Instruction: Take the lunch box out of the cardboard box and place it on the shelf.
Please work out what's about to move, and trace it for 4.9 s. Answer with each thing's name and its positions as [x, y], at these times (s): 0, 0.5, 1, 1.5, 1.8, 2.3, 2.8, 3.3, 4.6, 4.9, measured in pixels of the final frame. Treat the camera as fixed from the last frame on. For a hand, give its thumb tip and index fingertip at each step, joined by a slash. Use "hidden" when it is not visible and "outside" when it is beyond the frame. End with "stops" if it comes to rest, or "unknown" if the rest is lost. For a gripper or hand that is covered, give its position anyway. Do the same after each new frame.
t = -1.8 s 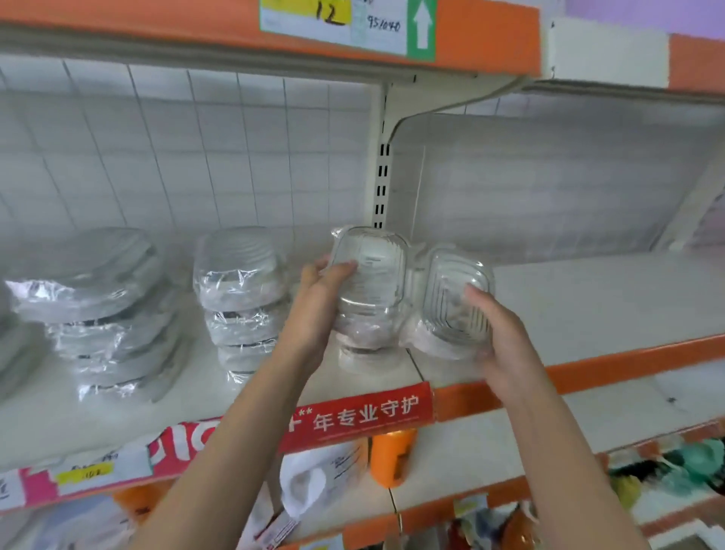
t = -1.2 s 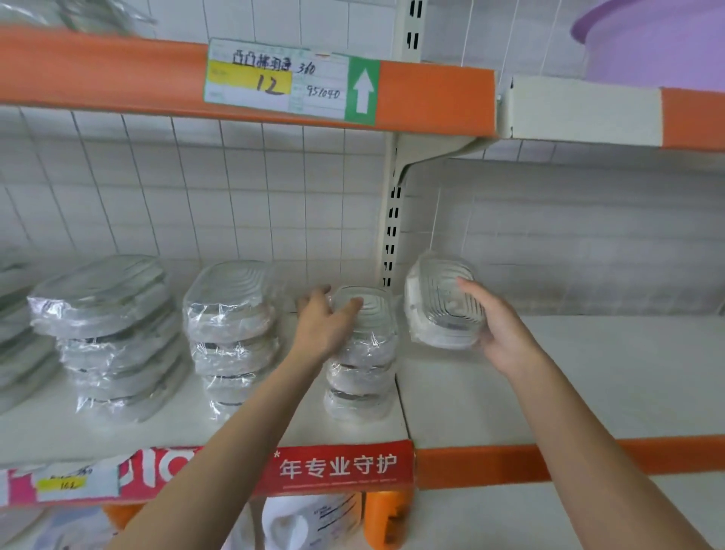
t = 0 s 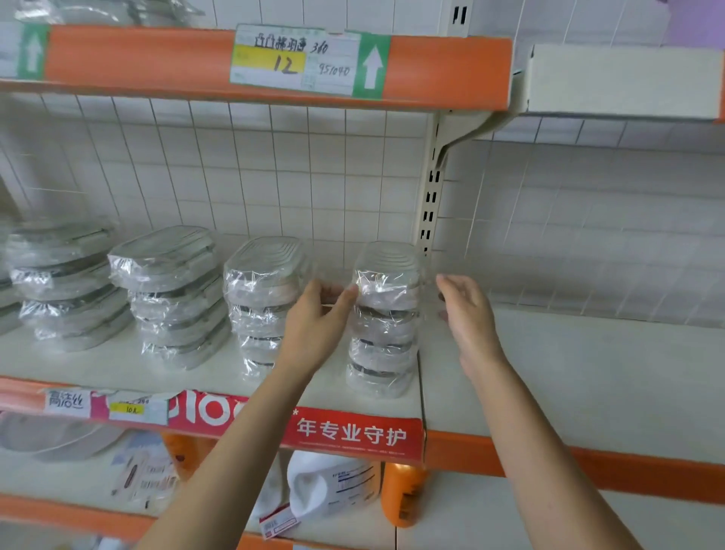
left hand: [354, 283]/[347, 292] [176, 510]/[191, 512] outside unknown
right hand: [439, 274]/[435, 278] [330, 485]/[319, 497] outside outside outside outside outside outside outside outside

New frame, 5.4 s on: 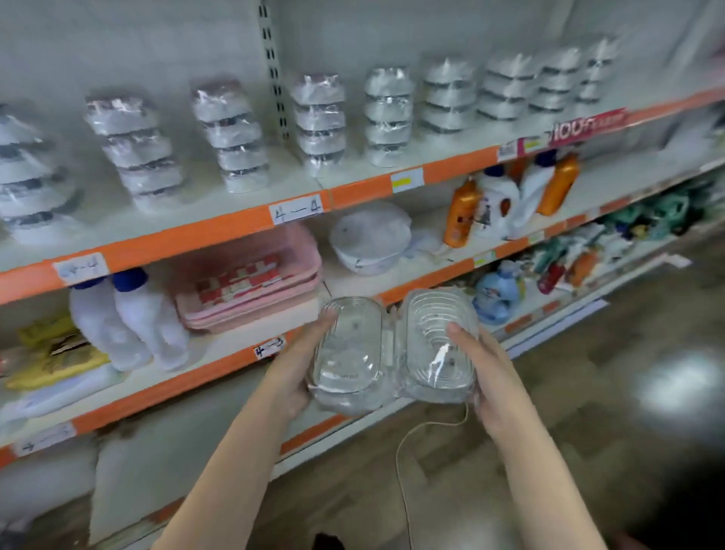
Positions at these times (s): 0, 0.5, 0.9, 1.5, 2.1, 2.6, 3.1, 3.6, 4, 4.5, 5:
plastic-wrapped clear lunch box: [351, 352] [525, 258] [624, 240] [678, 166] [661, 76] [630, 85] [644, 87] [644, 87] [644, 87] [644, 87] hidden
plastic-wrapped clear lunch box: [437, 344] [608, 285] [696, 273] [720, 188] [689, 87] [648, 69] [621, 80] [625, 75] [628, 74] [628, 74] hidden
left hand: [337, 310]/[356, 320] [524, 241]/[523, 241] [632, 222]/[625, 224] [684, 154]/[672, 161] [658, 73]/[628, 72] [625, 87]/[596, 99] [628, 64]/[611, 68] [622, 71]/[620, 79] [631, 77]/[634, 78] [617, 122]/[622, 120] [633, 234]/[629, 230]
right hand: [448, 321]/[452, 309] [626, 258]/[621, 273] [721, 253]/[714, 263] outside [698, 79]/[694, 81] [655, 57]/[648, 64] [633, 62]/[623, 61] [631, 63]/[624, 72] [653, 70]/[645, 77] [660, 100]/[652, 107] [595, 180]/[601, 181]

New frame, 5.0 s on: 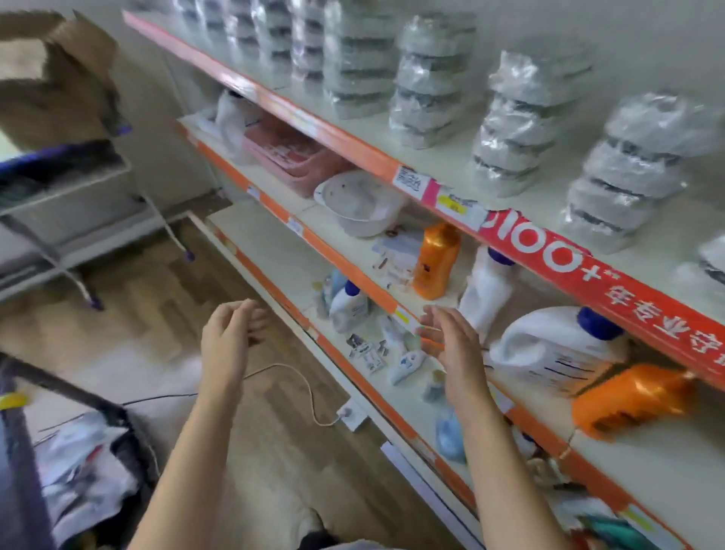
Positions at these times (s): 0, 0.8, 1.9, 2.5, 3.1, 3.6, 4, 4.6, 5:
plastic-wrapped clear lunch box: hidden hidden hidden [15, 87] [34, 96] outside [1, 8] [141, 120] [202, 201]
plastic-wrapped clear lunch box: hidden hidden hidden [47, 71] [70, 99] outside [57, 32] [140, 159] [165, 257]
left hand: [248, 304]/[260, 304] [50, 200]/[55, 197] outside [38, 72]/[40, 75] [48, 102]/[57, 106] outside outside/[46, 12] [143, 102]/[187, 135] [206, 183]/[245, 211]
right hand: [432, 310]/[422, 311] [187, 161]/[183, 165] [45, 34]/[41, 35] [30, 56]/[43, 62] [77, 104]/[88, 100] outside [51, 34]/[74, 40] [120, 145]/[136, 161] [144, 237]/[153, 259]

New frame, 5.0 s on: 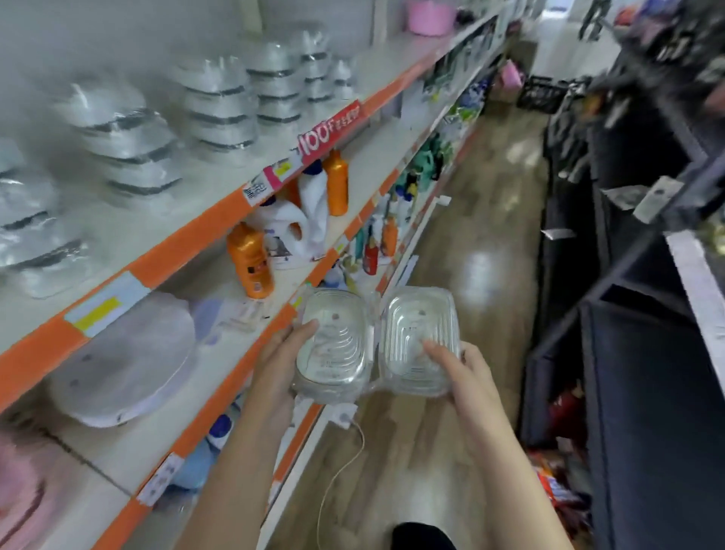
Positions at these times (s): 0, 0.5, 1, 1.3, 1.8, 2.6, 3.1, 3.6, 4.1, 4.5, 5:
plastic-wrapped clear lunch box: [333, 344] [446, 200] [444, 134] [443, 94] [392, 45] [342, 53] [342, 53] [342, 53] [342, 53] hidden hidden
plastic-wrapped clear lunch box: [418, 340] [518, 190] [481, 131] [465, 102] [420, 38] [356, 8] [343, 16] [350, 17] [358, 17] hidden hidden
left hand: [323, 321]/[315, 318] [435, 187]/[439, 190] [440, 128]/[440, 132] [444, 99]/[452, 96] [389, 44]/[383, 44] [325, 5]/[311, 11] [327, 14]/[326, 15] [341, 25]/[341, 25] [371, 97]/[372, 92] [411, 192]/[409, 188] [484, 364]/[483, 352]
right hand: [423, 343]/[429, 342] [521, 188]/[526, 200] [483, 127]/[483, 135] [468, 100]/[465, 104] [420, 40]/[418, 42] outside/[352, 3] [338, 9]/[337, 17] [350, 27]/[348, 28] [378, 67]/[377, 71] [372, 163]/[379, 163] [364, 281]/[373, 282]

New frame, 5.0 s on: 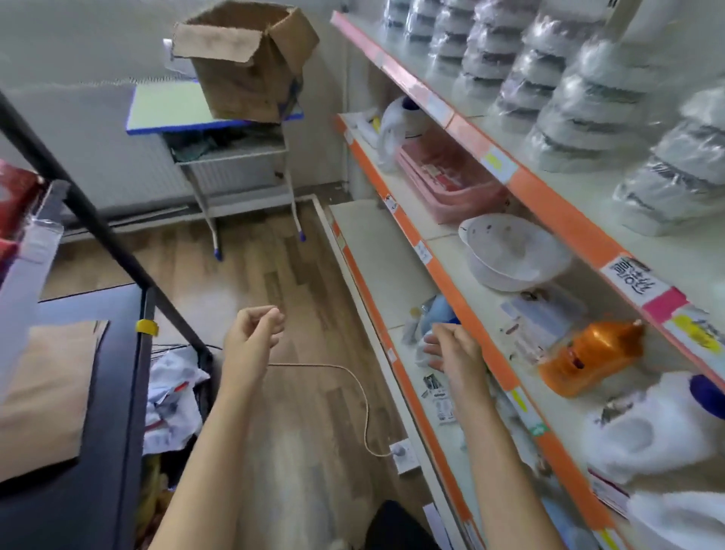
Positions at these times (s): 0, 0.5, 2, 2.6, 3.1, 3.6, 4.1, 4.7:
plastic-wrapped clear lunch box: hidden hidden hidden [232, 89] [239, 85] outside [263, 9] [358, 110]
plastic-wrapped clear lunch box: hidden hidden hidden [262, 89] [267, 87] [266, 0] [298, 35] [360, 156]
left hand: [272, 312]/[277, 311] [255, 151]/[261, 148] [237, 40]/[237, 45] [242, 84]/[242, 90] [243, 83]/[251, 89] outside [284, 7]/[288, 17] [391, 114]/[385, 122]
right hand: [434, 326]/[426, 333] [364, 157]/[359, 161] [245, 35]/[250, 43] [252, 84]/[264, 93] [263, 86]/[271, 88] outside [298, 26]/[305, 31] [363, 143]/[374, 160]

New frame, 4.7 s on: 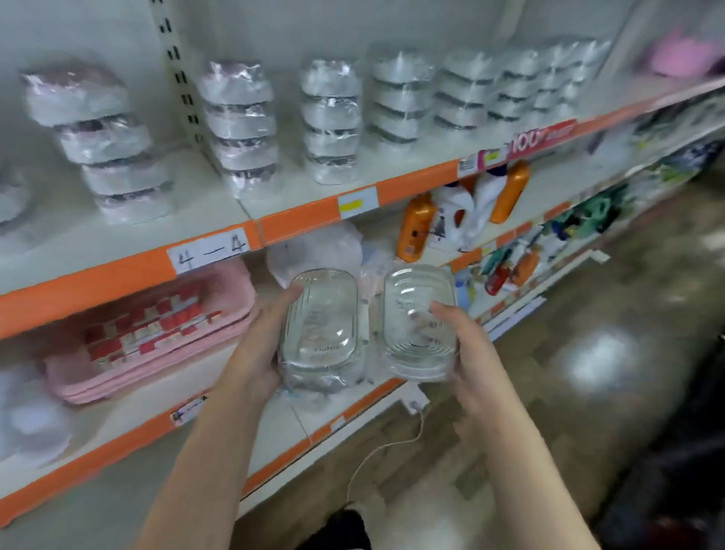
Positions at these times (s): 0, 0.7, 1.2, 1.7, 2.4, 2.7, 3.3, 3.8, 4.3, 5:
plastic-wrapped clear lunch box: [323, 329] [590, 224] [660, 155] [639, 80] [609, 84] [628, 78] [630, 81] [630, 81] [630, 81] hidden
plastic-wrapped clear lunch box: [418, 322] [659, 243] [701, 172] [666, 94] [615, 87] [619, 71] [603, 79] [602, 75] [626, 68] hidden
left hand: [303, 286]/[323, 296] [582, 205]/[593, 214] [649, 151]/[639, 158] [621, 83]/[600, 79] [603, 89]/[568, 97] [592, 74]/[590, 79] [600, 75]/[583, 83] [605, 86]/[585, 88] [605, 98]/[603, 100] [610, 267]/[608, 260]
right hand: [425, 306]/[415, 305] [672, 243]/[657, 248] [710, 169]/[693, 181] [675, 84]/[657, 102] [614, 78]/[607, 87] [623, 58]/[609, 67] [609, 70]/[594, 89] [602, 66]/[600, 83] [621, 92]/[623, 93] [554, 196]/[557, 202]

